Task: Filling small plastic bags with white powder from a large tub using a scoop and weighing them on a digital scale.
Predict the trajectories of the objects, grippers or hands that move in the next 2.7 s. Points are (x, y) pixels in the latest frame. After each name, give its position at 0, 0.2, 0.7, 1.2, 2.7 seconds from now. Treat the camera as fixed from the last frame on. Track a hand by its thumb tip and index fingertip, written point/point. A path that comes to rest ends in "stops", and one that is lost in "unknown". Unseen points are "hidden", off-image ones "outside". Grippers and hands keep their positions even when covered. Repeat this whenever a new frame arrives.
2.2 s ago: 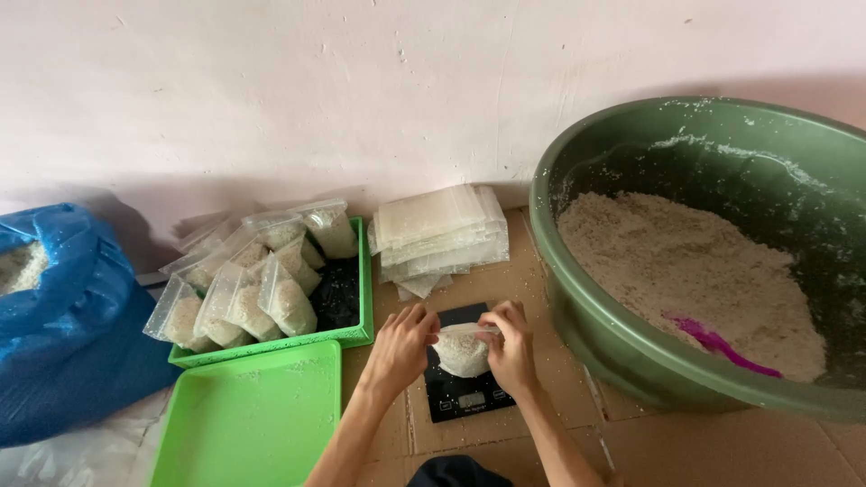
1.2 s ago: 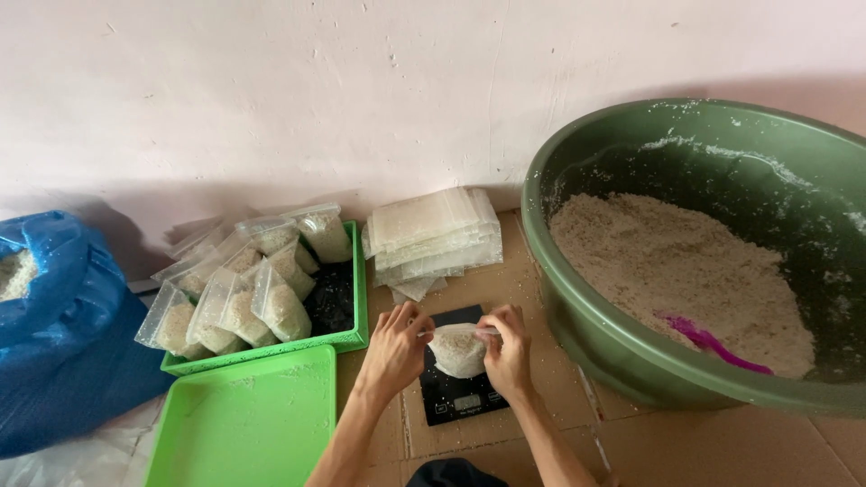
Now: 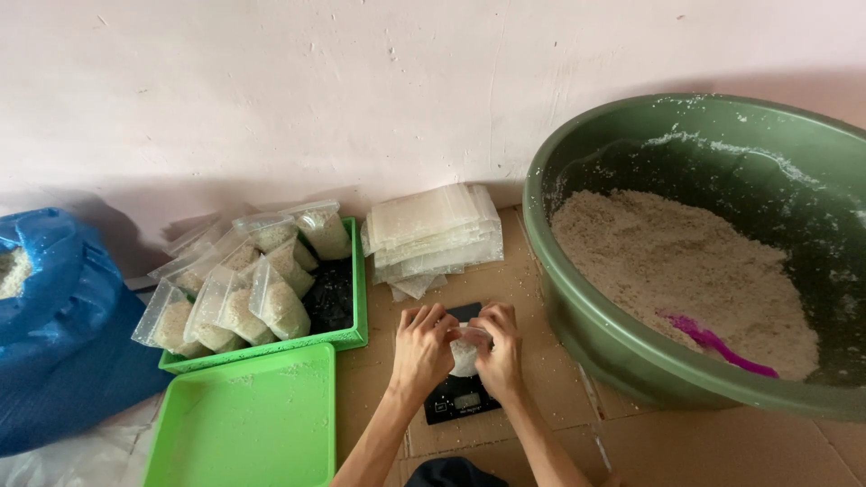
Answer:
right hand: (473, 327)/(470, 338) (467, 327)/(468, 339) (481, 326)/(480, 330) (477, 328)/(487, 338) (539, 348)/(534, 355)

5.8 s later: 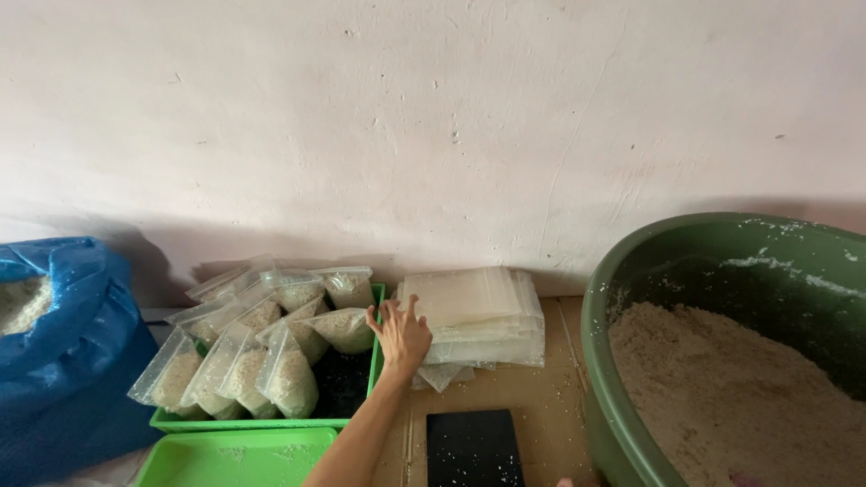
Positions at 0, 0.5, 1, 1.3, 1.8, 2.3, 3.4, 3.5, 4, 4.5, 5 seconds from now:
clear plastic zip bag: (460, 295) (463, 295) (472, 327) (524, 428) (512, 450) (481, 453) (726, 276) (726, 279) (747, 316) (798, 326) (799, 332)
left hand: (421, 321)/(416, 303) (412, 296)/(411, 295) (398, 335)/(402, 334) (436, 425)/(447, 428) outside/(468, 423) outside/(439, 440) (795, 354)/outside (790, 347)/outside (762, 373)/(843, 278) (754, 375)/(835, 286) (743, 373)/(794, 295)

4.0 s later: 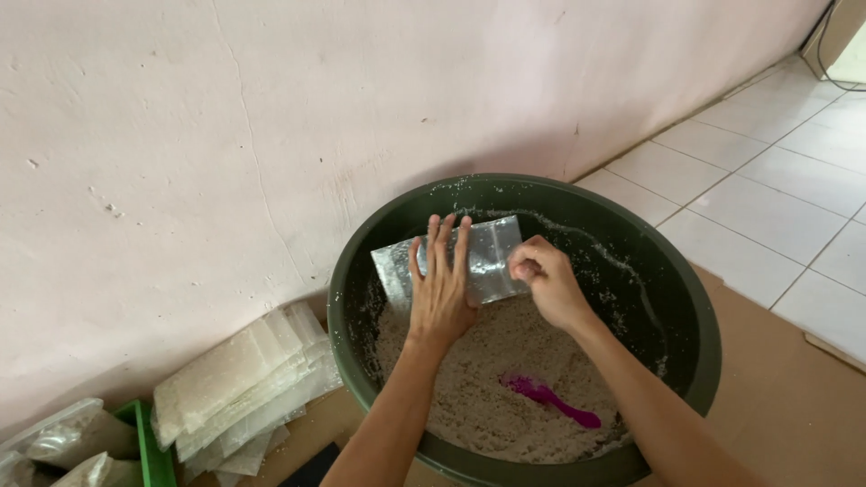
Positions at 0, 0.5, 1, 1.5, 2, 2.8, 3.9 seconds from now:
clear plastic zip bag: (449, 265) (477, 258) (483, 260) (478, 271) (482, 285) (473, 290) (470, 277)
left hand: (467, 305)/(465, 220) (464, 308)/(466, 227) (464, 308)/(461, 239) (511, 334)/(468, 236) (474, 346)/(465, 266) (447, 308)/(450, 305) (258, 465)/(255, 445)
right hand: (513, 267)/(513, 279) (544, 261)/(537, 275) (521, 259)/(525, 249) (525, 266)/(533, 270) (499, 299)/(514, 306) (488, 297)/(500, 306) (482, 321)/(475, 310)

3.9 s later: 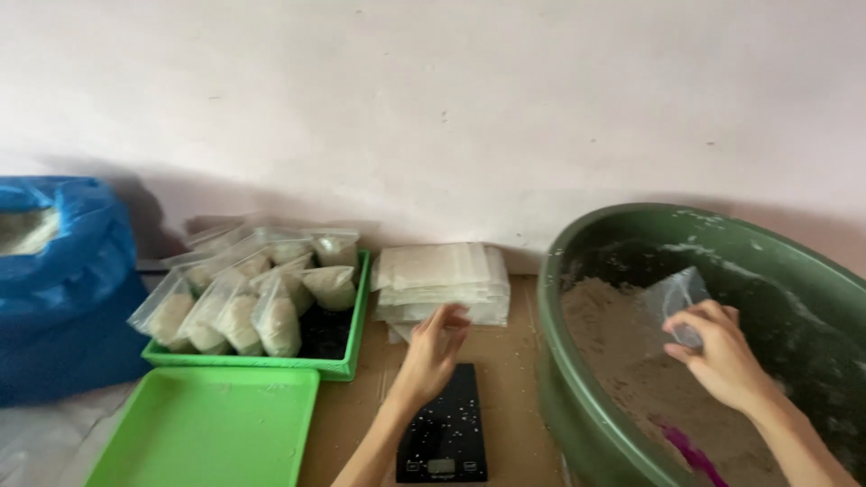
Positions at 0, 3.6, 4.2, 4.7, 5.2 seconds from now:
clear plastic zip bag: (673, 308) (650, 275) (673, 275) (666, 300) (666, 299)
magenta plastic scoop: (694, 456) (694, 456) (694, 456) (699, 469) (689, 414)
left hand: (465, 327)/(467, 314) (411, 393)/(398, 364) (684, 329)/(666, 231) (652, 340)/(666, 261) (632, 330)/(674, 251)
right hand: (668, 351)/(665, 337) (657, 299)/(641, 259) (686, 323)/(700, 250) outside (713, 424)/(724, 432)

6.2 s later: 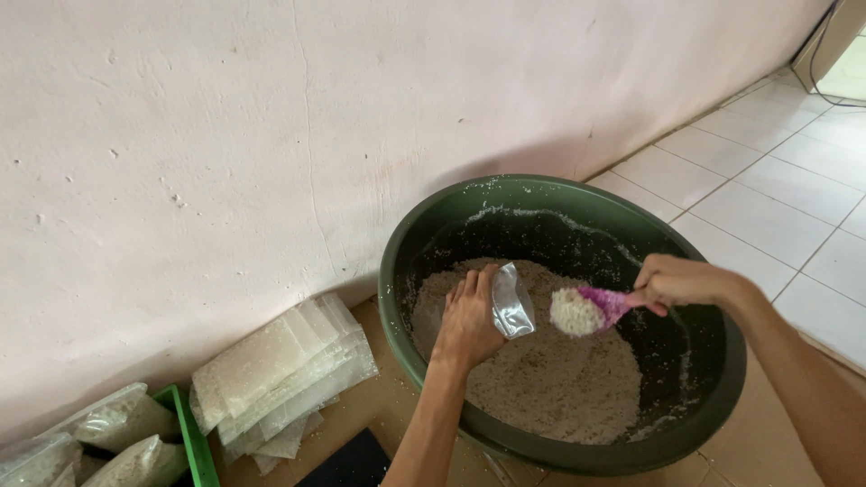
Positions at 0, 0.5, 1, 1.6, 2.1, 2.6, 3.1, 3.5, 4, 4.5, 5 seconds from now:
magenta plastic scoop: (612, 304) (549, 283) (578, 255) (560, 345) (554, 358) (589, 298) (567, 268) (515, 277) (527, 259) (548, 273) hidden
left hand: (512, 323)/(495, 268) (513, 346)/(503, 277) (513, 342)/(495, 277) (505, 338)/(493, 279) (496, 335)/(487, 273) (500, 337)/(487, 276) (526, 343)/(491, 267) (533, 342)/(491, 265) (544, 334)/(482, 253) (500, 331)/(488, 274) (512, 330)/(476, 257)
right hand: (628, 305)/(659, 316) (556, 273)/(581, 283) (600, 252)/(615, 268) (561, 340)/(576, 339) (565, 353)/(559, 349) (608, 297)/(623, 310) (590, 261)/(609, 272) (534, 284)/(550, 290) (567, 262)/(580, 277) (568, 266)/(573, 272) (513, 323)/(522, 323)

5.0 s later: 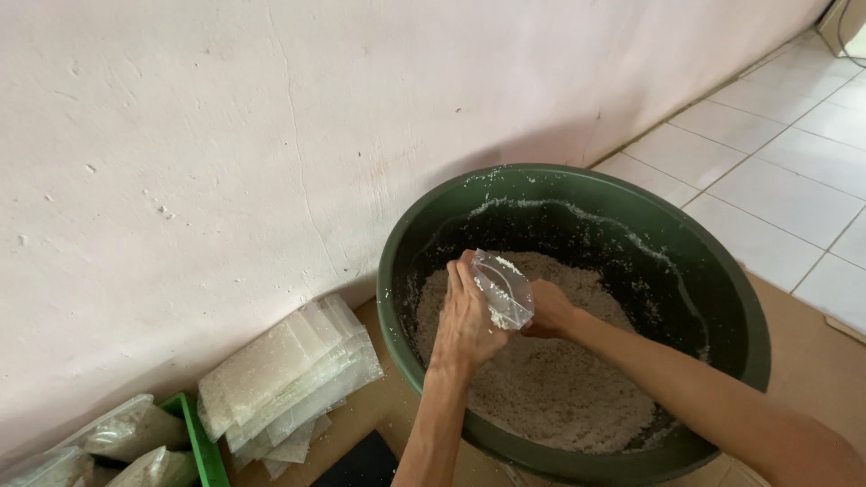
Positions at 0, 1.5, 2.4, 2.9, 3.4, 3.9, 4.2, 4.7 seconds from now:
clear plastic zip bag: (499, 294) (514, 308) (508, 301) (503, 298) (499, 297) (510, 288) (516, 293) (508, 292)
magenta plastic scoop: hidden (542, 289) (528, 245) (503, 252) (502, 237) (530, 216) (536, 218) (532, 212)
left hand: (514, 333)/(473, 258) (519, 346)/(495, 279) (525, 336)/(489, 269) (522, 333)/(483, 265) (530, 338)/(481, 254) (539, 341)/(478, 253) (509, 365)/(471, 355) (550, 345)/(486, 266)
right hand: (518, 321)/(527, 321) (560, 269)/(571, 275) (552, 263)/(545, 281) (514, 292)/(529, 311) (515, 293)/(523, 309) (530, 263)/(538, 286) (535, 263)/(541, 283) (530, 255)/(539, 278)

